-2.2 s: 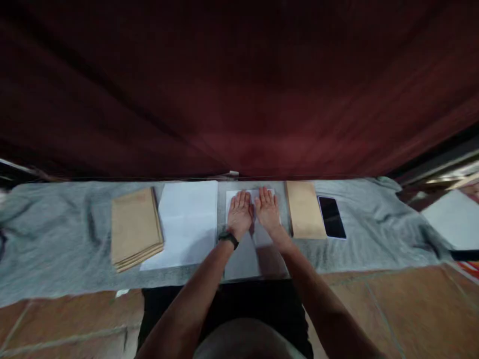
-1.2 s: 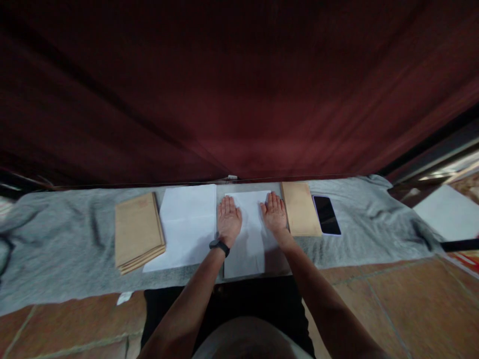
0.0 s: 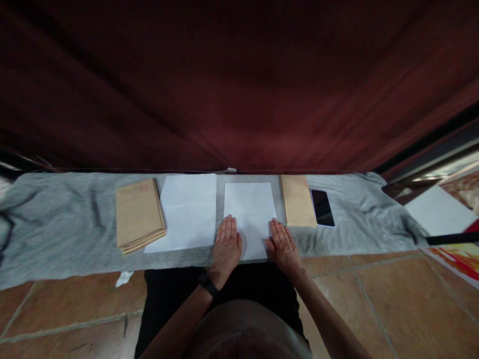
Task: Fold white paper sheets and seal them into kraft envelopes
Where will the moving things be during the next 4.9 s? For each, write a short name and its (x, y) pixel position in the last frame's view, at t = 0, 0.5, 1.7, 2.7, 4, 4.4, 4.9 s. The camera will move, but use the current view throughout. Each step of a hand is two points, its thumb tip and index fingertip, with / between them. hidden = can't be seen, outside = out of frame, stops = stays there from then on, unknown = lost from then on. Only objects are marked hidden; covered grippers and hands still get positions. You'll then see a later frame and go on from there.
left hand: (237, 236)/(234, 220) (255, 254)/(259, 235) (233, 262)/(241, 258) (227, 233)/(223, 243) (227, 213)/(225, 219) stops
right hand: (268, 242)/(271, 224) (250, 243)/(250, 226) (282, 259)/(274, 247) (277, 229)/(275, 235) (273, 215)/(276, 218) (272, 211)/(274, 211) (272, 208)/(274, 209)

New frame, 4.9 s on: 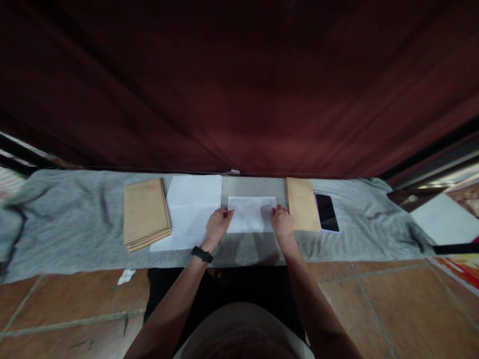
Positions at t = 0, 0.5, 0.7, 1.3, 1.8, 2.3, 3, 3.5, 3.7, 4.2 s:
left hand: (231, 212)/(229, 218) (230, 213)/(228, 217) (230, 213)/(227, 215) (230, 213)/(226, 213) (230, 213)/(226, 213) (254, 221)/(252, 208) (250, 221)/(247, 207) (253, 221)/(248, 206) (262, 217)/(262, 205) (252, 215)/(250, 203)
right hand: (276, 210)/(278, 212) (276, 209)/(278, 209) (276, 209)/(279, 209) (266, 212)/(269, 201) (261, 217)/(263, 206) (260, 219)/(263, 207) (253, 216)/(252, 205) (260, 219)/(261, 205) stops

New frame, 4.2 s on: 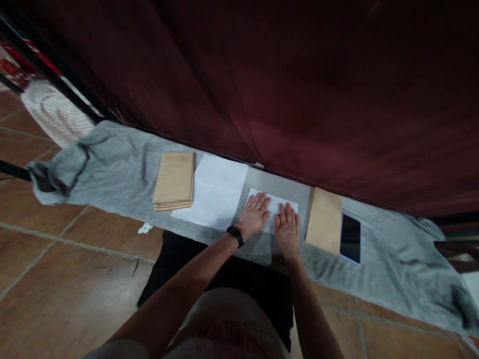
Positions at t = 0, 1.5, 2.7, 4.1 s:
left hand: (269, 213)/(270, 201) (262, 211)/(260, 197) (262, 215)/(262, 201) (262, 247)/(266, 230)
right hand: (278, 218)/(281, 205) (281, 214)/(289, 204) (268, 216)/(273, 205) (275, 229)/(281, 216)

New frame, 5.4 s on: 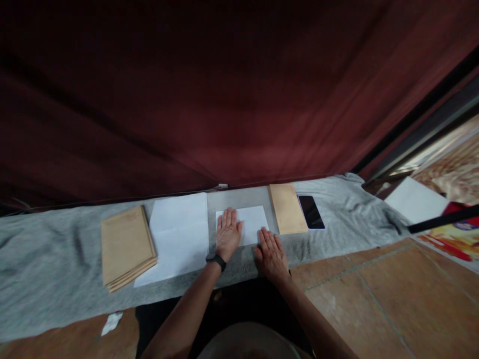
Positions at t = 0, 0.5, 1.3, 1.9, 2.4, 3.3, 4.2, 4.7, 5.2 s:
white paper sheet: (242, 226) (243, 227) (242, 226) (248, 213) (245, 227) stops
left hand: (240, 224)/(235, 212) (230, 239)/(225, 227) (224, 236)/(222, 228) (231, 236)/(229, 229) (225, 239)/(217, 222) (246, 232)/(245, 220) (235, 228)/(227, 216) (246, 241)/(244, 226) (240, 243)/(237, 228)
right hand: (257, 250)/(260, 232) (257, 246)/(259, 230) (247, 243)/(247, 227) (266, 222)/(254, 212) (260, 244)/(248, 250) (250, 236)/(246, 222) (249, 224)/(256, 210) (249, 225)/(255, 211) (252, 238)/(253, 223)

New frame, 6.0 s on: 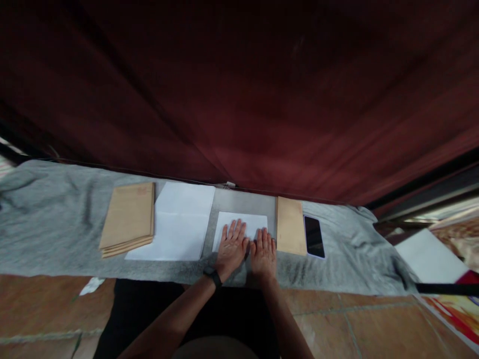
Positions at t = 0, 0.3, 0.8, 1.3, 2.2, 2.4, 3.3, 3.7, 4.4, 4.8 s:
left hand: (245, 240)/(246, 225) (244, 239)/(245, 225) (236, 234)/(231, 220) (240, 248)/(241, 232) (237, 270)/(243, 254) (239, 269)/(243, 256) (263, 251)/(269, 245) (261, 237)/(267, 227) (262, 239)/(271, 231) (253, 236)/(257, 222)
right hand: (253, 244)/(260, 230) (253, 236)/(255, 224) (251, 229)/(257, 217) (251, 228)/(260, 218) (229, 225)/(227, 214) (231, 239)/(227, 227) (247, 269)/(243, 260) (248, 269)/(244, 254) stops

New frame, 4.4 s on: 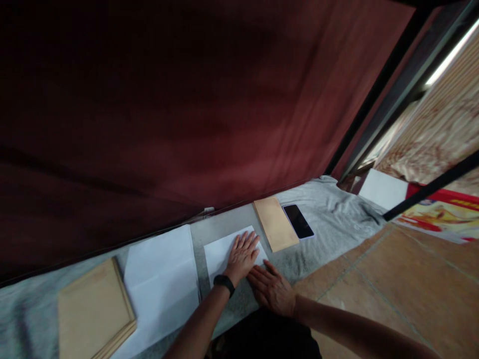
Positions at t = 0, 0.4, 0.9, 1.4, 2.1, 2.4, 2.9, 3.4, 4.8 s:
left hand: (256, 251)/(260, 239) (245, 253)/(244, 238) (239, 278)/(237, 260) (242, 257)/(238, 243) (229, 259)/(219, 246) (229, 259)/(218, 246) (230, 259)/(219, 246) (231, 266)/(225, 250) (243, 256)/(235, 242)
right hand: (255, 292)/(245, 278) (257, 292)/(244, 279) (245, 274)/(237, 261) (245, 263)/(237, 250) (236, 252)/(235, 238) (241, 248)/(247, 232) (242, 262)/(240, 246) (250, 266)/(253, 247) (249, 267)/(252, 247)

